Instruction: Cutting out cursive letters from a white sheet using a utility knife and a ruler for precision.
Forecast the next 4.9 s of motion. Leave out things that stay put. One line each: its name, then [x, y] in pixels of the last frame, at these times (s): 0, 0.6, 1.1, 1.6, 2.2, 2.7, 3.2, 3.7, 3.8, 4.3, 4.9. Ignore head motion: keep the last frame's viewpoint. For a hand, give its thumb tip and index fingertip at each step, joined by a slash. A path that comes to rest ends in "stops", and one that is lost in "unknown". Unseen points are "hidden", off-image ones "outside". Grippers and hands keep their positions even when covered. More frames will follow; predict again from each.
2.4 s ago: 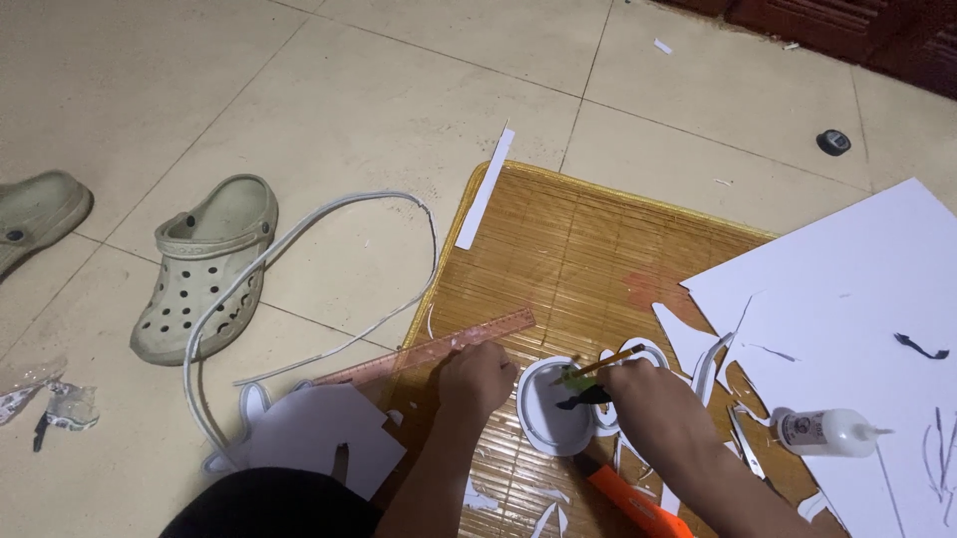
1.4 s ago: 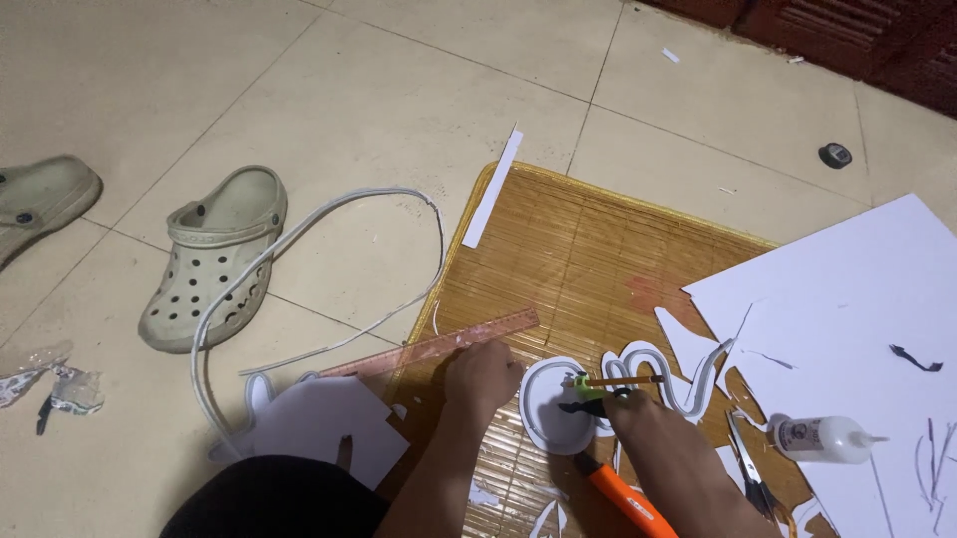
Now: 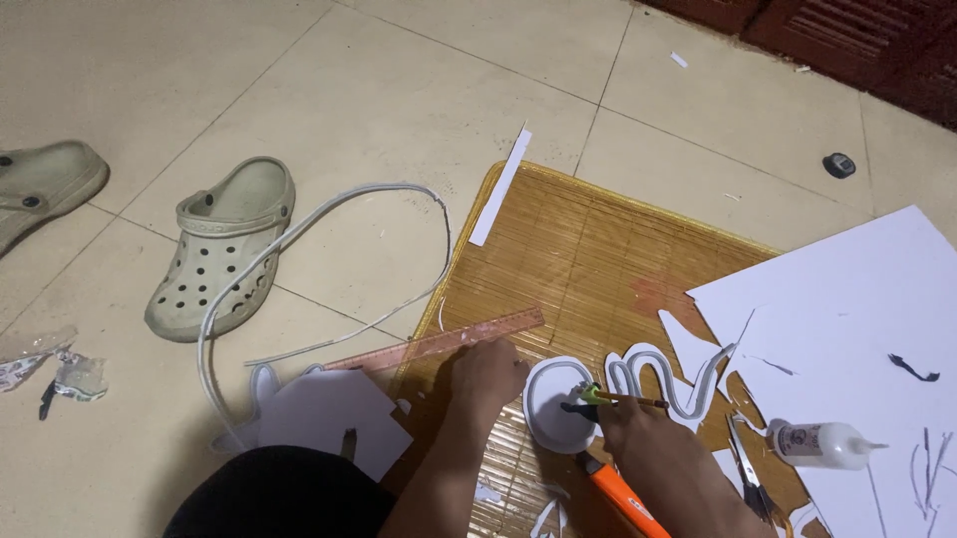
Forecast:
green and black drawing compass with pencil: [598, 399] [580, 403] [565, 404] [559, 402] [561, 417] [551, 408] [548, 391] [564, 382] [565, 381] [568, 384] [564, 390]
white cursive letter cutout: [622, 383] [616, 382] [615, 382] [603, 375] [550, 409] [584, 415] [577, 408] [578, 409] [580, 408] [584, 406] [592, 399]
right hand: [615, 442]/[612, 411] [599, 434]/[603, 423] [600, 424]/[596, 414] [585, 401]/[590, 407] [581, 422]/[570, 393] [555, 371]/[554, 383] [559, 353]/[567, 379] [587, 358]/[586, 385] [592, 359]/[587, 384] [600, 368]/[594, 395] [594, 376]/[597, 410]

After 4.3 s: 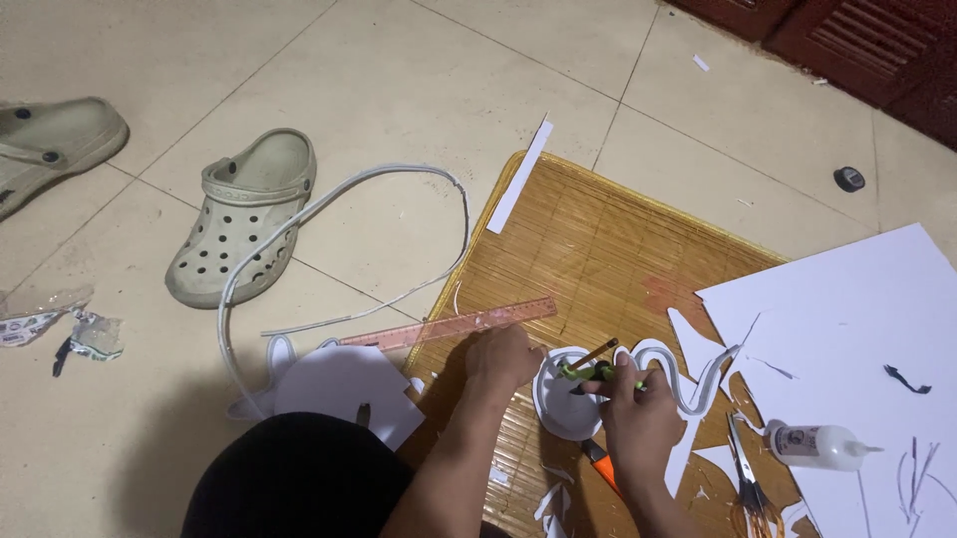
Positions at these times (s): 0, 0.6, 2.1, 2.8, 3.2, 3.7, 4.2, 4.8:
green and black drawing compass with pencil: [589, 371] [586, 376] [595, 403] [596, 399] [596, 399] [594, 391] [583, 385] [573, 384]
white cursive letter cutout: [598, 395] [606, 388] [574, 396] [572, 397] stops
right hand: [623, 357]/[614, 383] [617, 364]/[618, 397] [614, 382]/[612, 382] [609, 381]/[607, 377] [611, 387]/[609, 377] [607, 382]/[601, 371] [613, 378]/[587, 363] [616, 383]/[580, 368]

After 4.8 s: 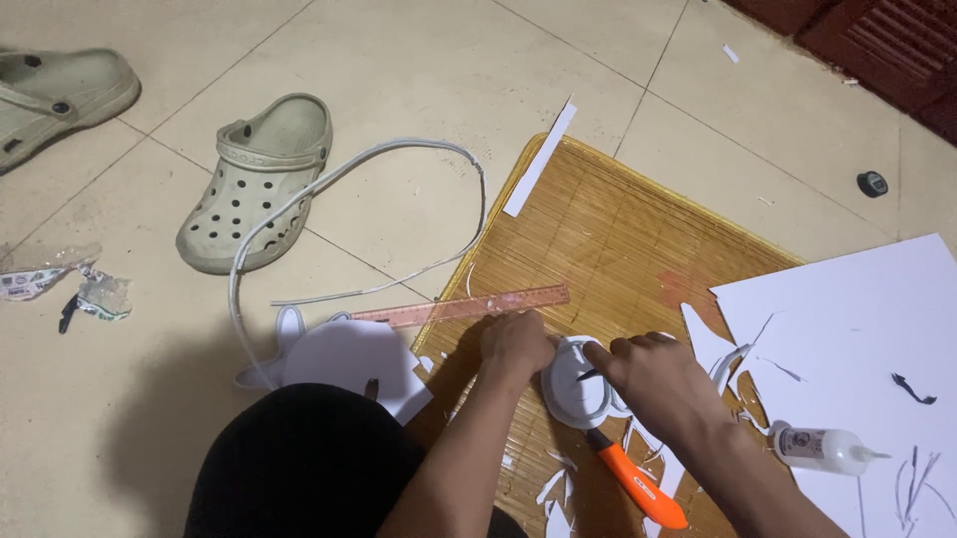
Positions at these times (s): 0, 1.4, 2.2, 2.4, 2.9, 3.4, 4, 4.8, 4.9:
green and black drawing compass with pencil: [592, 375] [603, 371] [592, 365] [593, 367] [588, 378] [590, 382] [591, 374] [647, 411] [650, 412]
white cursive letter cutout: [580, 387] [620, 360] [628, 359] [630, 358] [632, 362] [631, 364] [633, 365] [634, 373] [629, 372]
left hand: [549, 342]/[534, 342] [549, 341]/[528, 349] [549, 340]/[531, 344] [548, 338]/[528, 339] [548, 338]/[529, 346] [548, 342]/[527, 345] [547, 343]/[531, 345] [541, 352]/[529, 366] [538, 353]/[527, 367]
right hand: [637, 377]/[601, 359] [613, 384]/[621, 378] [601, 385]/[614, 375] [610, 384]/[617, 373] [623, 397]/[613, 379] [631, 387]/[621, 382] [632, 384]/[615, 369] [719, 434]/[713, 425] [726, 436]/[713, 427]

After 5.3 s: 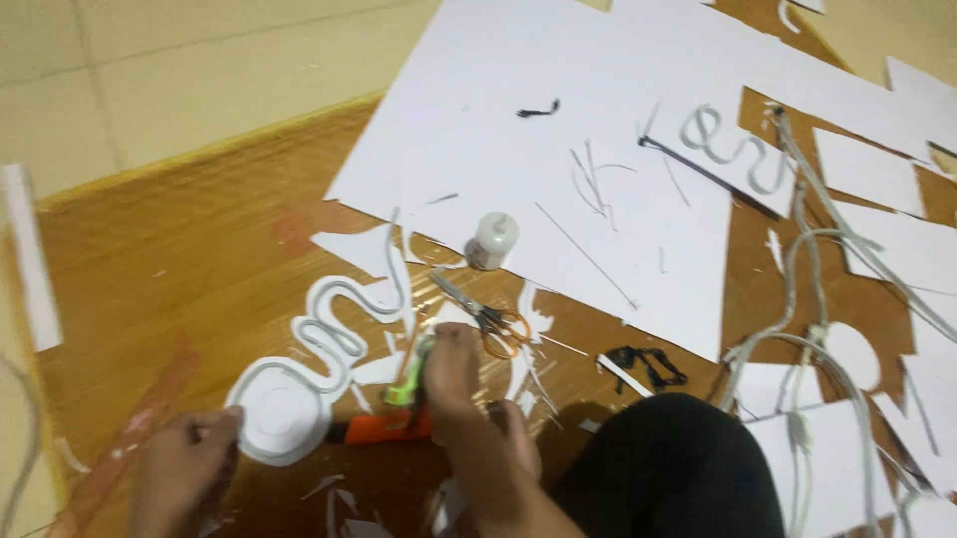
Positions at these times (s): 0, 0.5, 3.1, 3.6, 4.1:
green and black drawing compass with pencil: [410, 374] [411, 407] [444, 398] stops
left hand: [232, 416]/[232, 442] [231, 398]/[243, 419] [229, 453]/[225, 445] [224, 500]/[235, 487] [205, 476]/[217, 478]
right hand: [448, 332]/[433, 332] [435, 350]/[438, 328] unknown

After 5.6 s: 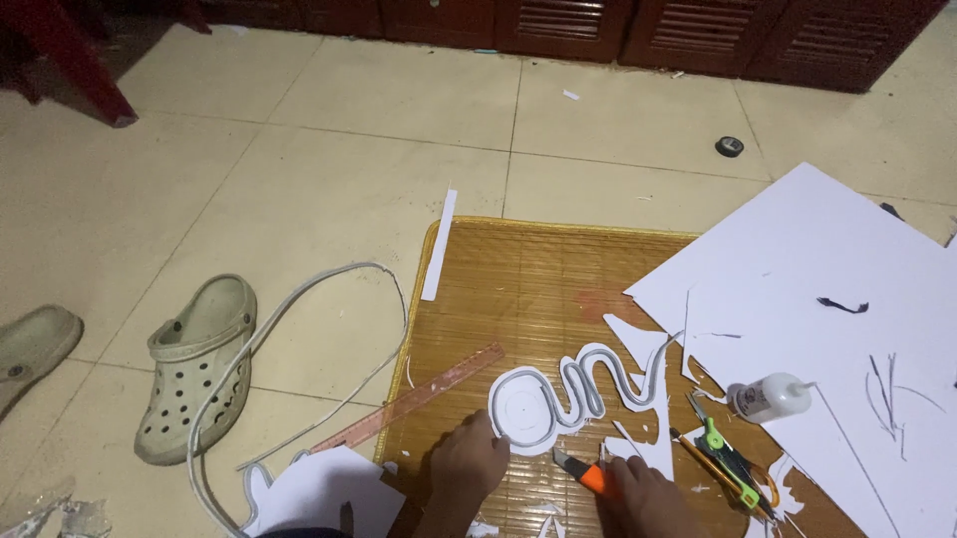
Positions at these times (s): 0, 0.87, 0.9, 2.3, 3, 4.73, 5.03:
orange utility knife: [592, 477] [567, 404] [567, 403] [554, 383] [550, 383] [604, 436] [594, 450]
left hand: [502, 441]/[483, 434] [499, 416]/[501, 373] [500, 417]/[500, 374] [500, 416]/[501, 376] [499, 419]/[506, 386] [614, 460]/[627, 445] unknown
right hand: [604, 502]/[606, 465] [579, 420]/[548, 393] [580, 419]/[549, 393] [580, 392]/[552, 383] [592, 401]/[554, 387] [625, 474]/[618, 425] [628, 487]/[635, 450]

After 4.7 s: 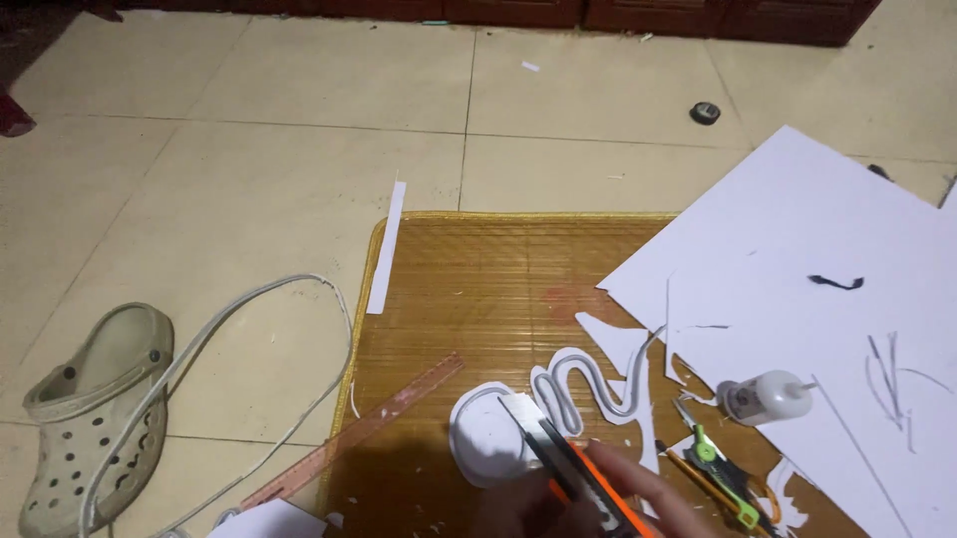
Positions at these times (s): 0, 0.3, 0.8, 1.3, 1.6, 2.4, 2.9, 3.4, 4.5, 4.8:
orange utility knife: [576, 472] [569, 472] [584, 478] [596, 468] [605, 453] [558, 490] [543, 490] [541, 488] stops
white cursive letter cutout: [553, 403] [553, 403] [553, 403] [553, 403] [542, 406] [547, 504] [547, 514] stops
right hand: [602, 518]/[592, 456] [608, 516]/[616, 466] [620, 504]/[592, 519] [576, 527]/[580, 476] [604, 461]/[581, 453] [560, 516]/[541, 467] outside/[528, 465] outside/[527, 465] outside/[526, 465] [571, 509]/[532, 462]

